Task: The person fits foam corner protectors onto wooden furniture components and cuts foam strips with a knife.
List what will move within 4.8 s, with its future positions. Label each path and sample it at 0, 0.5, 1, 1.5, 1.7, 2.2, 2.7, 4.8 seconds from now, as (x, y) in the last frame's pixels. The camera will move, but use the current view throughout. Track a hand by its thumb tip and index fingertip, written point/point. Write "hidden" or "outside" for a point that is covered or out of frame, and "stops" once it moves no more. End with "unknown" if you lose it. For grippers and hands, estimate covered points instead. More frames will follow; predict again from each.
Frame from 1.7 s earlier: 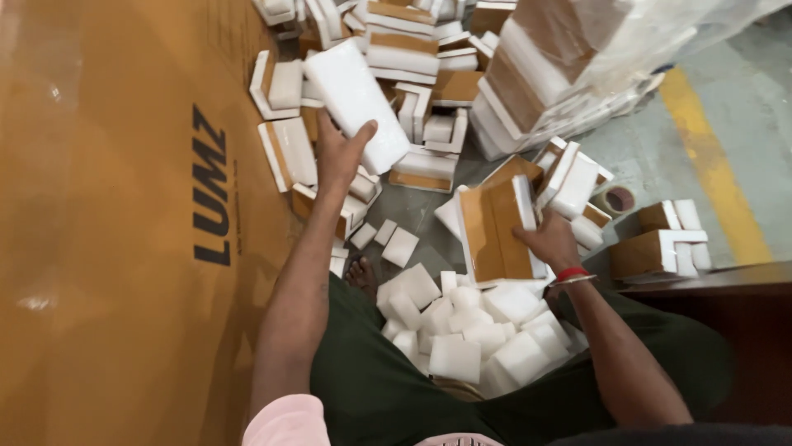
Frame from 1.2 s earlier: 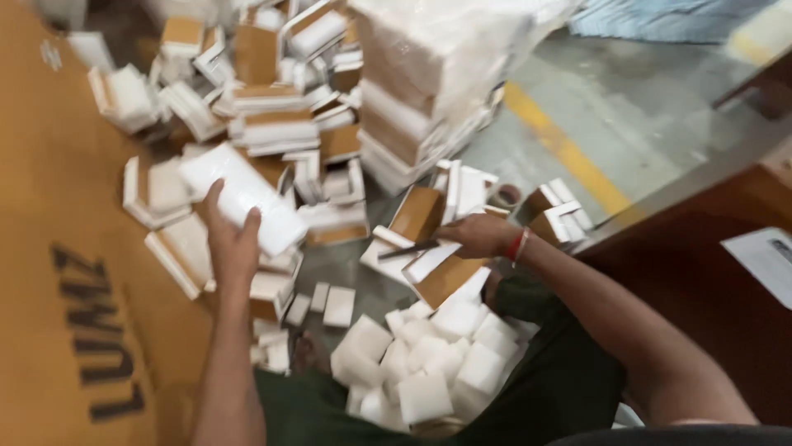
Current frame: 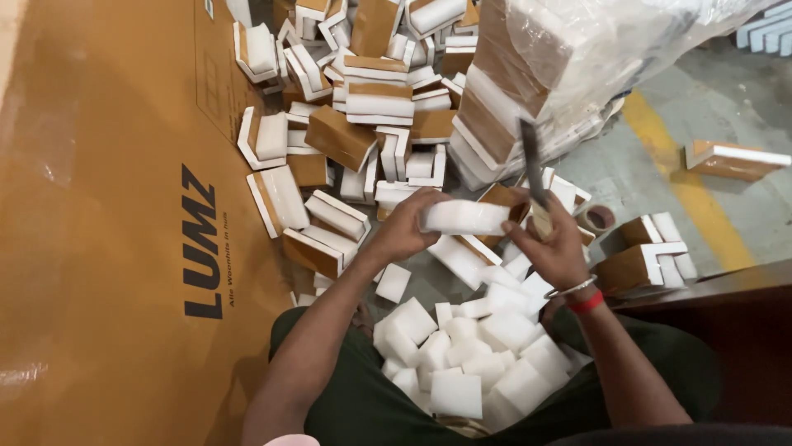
knife with dark blade: (535, 176) (514, 214) (560, 181) (510, 208) (526, 179) (529, 168) (529, 181) hidden
long white foam block: (468, 218) (466, 226) (474, 221) (414, 161) (365, 138) (422, 170) (481, 201) (461, 205)
strip of clear tape: hidden hidden hidden (457, 237) (442, 208) (468, 205) hidden hidden
left hand: (438, 235)/(452, 201) (443, 243)/(458, 212) (470, 234)/(452, 213) (406, 155)/(408, 158) (342, 144)/(356, 145) (389, 161)/(423, 153) (461, 191)/(477, 179) (276, 382)/(267, 375)
right hand: (506, 224)/(512, 197) (503, 226)/(506, 220) (521, 210)/(523, 213) (478, 250)/(481, 255) (497, 232)/(502, 244) (494, 222)/(493, 218) (503, 217)/(500, 205) (493, 196)/(504, 186)

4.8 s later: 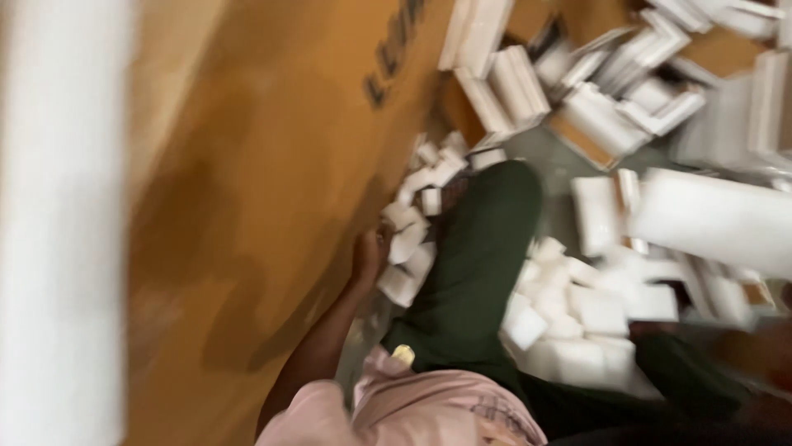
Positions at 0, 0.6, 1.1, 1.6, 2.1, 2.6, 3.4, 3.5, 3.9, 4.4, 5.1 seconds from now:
knife with dark blade: hidden outside (691, 264) (686, 264) (681, 265) (696, 267) (679, 264) (683, 266) (687, 264) (682, 261) (671, 262)
long white foam block: (715, 223) (675, 233) (686, 241) (686, 241) (687, 241) (685, 258) (680, 238) stops
left hand: (395, 207)/(389, 194) (671, 243)/(660, 219) (670, 250)/(681, 225) (659, 249)/(670, 223) (659, 248)/(653, 224) (659, 262)/(653, 239) (651, 245)/(641, 222) stops
right hand: (777, 250)/outside outside (662, 301)/(673, 309) (655, 299)/(665, 309) (651, 301)/(662, 312) (662, 298)/(665, 302) (656, 301)/(668, 304) (656, 300)/(669, 304) (655, 301)/(663, 312) (652, 299)/(663, 307) (642, 299)/(661, 298)

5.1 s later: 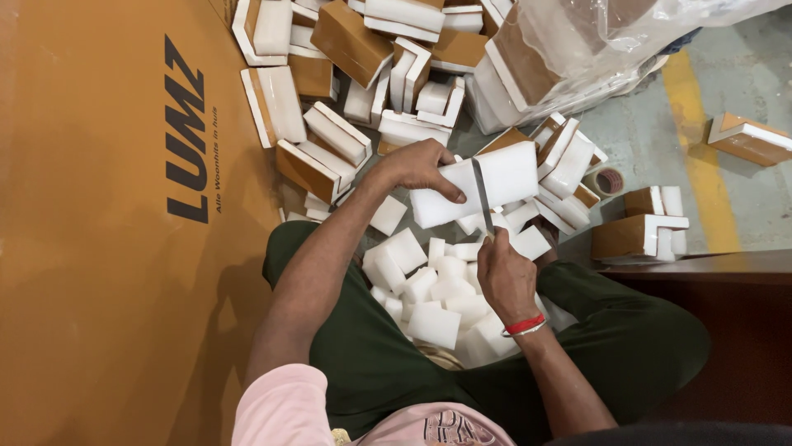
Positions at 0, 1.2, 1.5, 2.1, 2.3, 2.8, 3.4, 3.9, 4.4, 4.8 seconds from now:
knife with dark blade: (484, 204) (491, 200) (497, 202) (494, 201) (497, 187) (499, 195) (493, 214) (498, 222) (533, 220) (587, 204)
long white foam block: (474, 185) (490, 178) (500, 171) (517, 173) (530, 186) (541, 189) (534, 194) (538, 203) (479, 191) (533, 274)
left hand: (455, 204)/(450, 186) (468, 198)/(456, 171) (472, 192)/(464, 168) (475, 196)/(471, 172) (482, 206)/(476, 183) (488, 211)/(484, 183) (476, 210)/(524, 202) (475, 221)/(525, 198) (432, 208)/(476, 181) (489, 290)/(531, 268)
right hand: (484, 243)/(495, 234) (492, 241)/(505, 236) (498, 246)/(509, 230) (498, 243)/(509, 240) (499, 233)/(510, 228) (503, 239)/(513, 235) (499, 239)/(504, 237) (505, 249)/(511, 247) (542, 253)/(547, 253) (591, 246)/(595, 251)

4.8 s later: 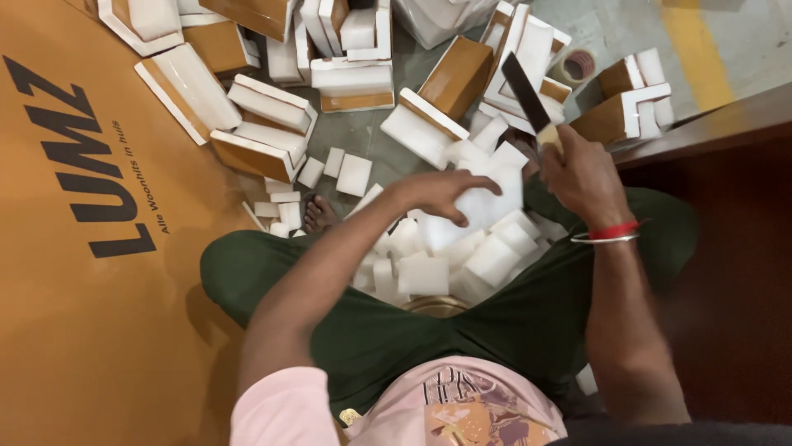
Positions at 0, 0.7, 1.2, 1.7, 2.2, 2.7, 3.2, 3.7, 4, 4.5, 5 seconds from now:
knife with dark blade: (530, 102) (524, 106) (516, 113) (510, 115) (470, 183) (470, 167) (483, 124) (458, 132) (428, 147) (438, 159) (444, 169)
long white foam block: (470, 208) (461, 215) (451, 208) (443, 216) (467, 217) hidden hidden hidden hidden hidden hidden
cardboard and foam corner protector: (522, 52) (522, 52) (522, 52) (522, 52) (522, 52) (522, 52) (511, 62) (392, 92) (347, 118) (329, 124) (342, 137)
long white foam block: (535, 52) (535, 52) (535, 52) (535, 52) (535, 52) (535, 52) (523, 68) (408, 99) (363, 125) (340, 131) (357, 147)
left hand: (461, 227)/(497, 190) (465, 236)/(474, 183) (464, 236)/(456, 186) (464, 212)/(449, 190) (478, 204)/(465, 178) (501, 135)/(497, 107) (478, 95)/(479, 85) (370, 70)/(371, 65) (367, 81)/(370, 76) (368, 93)/(372, 84) (383, 106)/(389, 98)
right hand: (546, 148)/(553, 150) (540, 148)/(545, 148) (532, 153)/(538, 147) (529, 156)/(534, 152) (501, 209)/(499, 196) (500, 197)/(499, 184) (509, 175)/(512, 162) (490, 168)/(499, 163) (463, 179)/(467, 165) (466, 184)/(469, 169) (464, 188)/(463, 174)

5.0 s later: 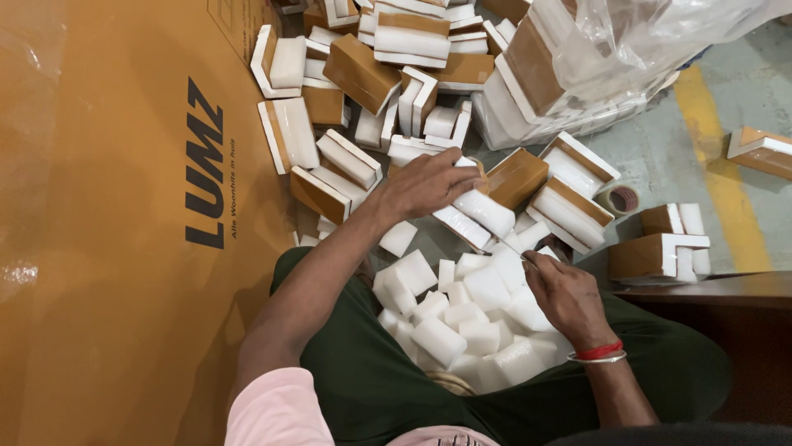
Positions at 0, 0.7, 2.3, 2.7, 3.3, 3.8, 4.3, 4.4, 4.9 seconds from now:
knife with dark blade: (510, 247) (618, 213) hidden hidden (544, 236) (534, 239) (522, 259) (520, 263) (539, 266)
cardboard and foam corner protector: (463, 198) (510, 192) hidden (728, 314) (511, 181) (497, 191) (503, 202) (500, 217) (499, 213)
long white foam block: (479, 208) (512, 203) hidden hidden (509, 187) (492, 193) (499, 205) (497, 218) (496, 213)
left hand: (477, 184)/(480, 179) (454, 146)/(460, 153) unknown
right hand: (525, 267)/(525, 255) (573, 256)/(589, 235) (534, 270)/(534, 245) (520, 274)/(509, 249) (561, 261)/(566, 251) (554, 267)/(557, 256) (560, 282)/(550, 279) (555, 287)/(555, 285) (555, 296)/(560, 290)

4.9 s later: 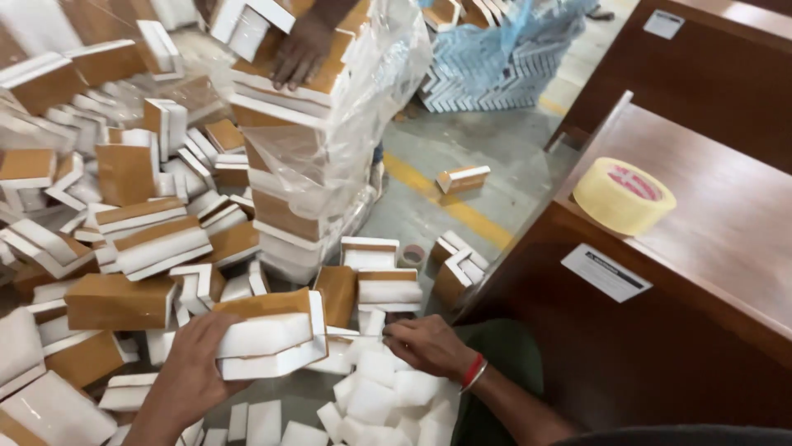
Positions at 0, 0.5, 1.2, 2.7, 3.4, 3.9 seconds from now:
knife with dark blade: (359, 334) (330, 338) (322, 352) (353, 297) (424, 245) (421, 239)
cardboard and foam corner protector: (270, 332) (296, 377) (274, 329) (321, 275) (371, 290) (382, 277)
long white foam block: (264, 336) (306, 367) hidden (298, 289) (278, 326) (293, 308)
left hand: (252, 373)/(236, 319) (294, 414)/(308, 350) (272, 318)/(276, 313) (324, 314)/(303, 283) (261, 360)/(250, 317) (315, 347)/(287, 286)
right hand: (385, 348)/(385, 340) (345, 388)/(347, 341) (338, 401)/(335, 338) (351, 338)/(360, 286) (401, 276)/(415, 266) (428, 276)/(421, 287)

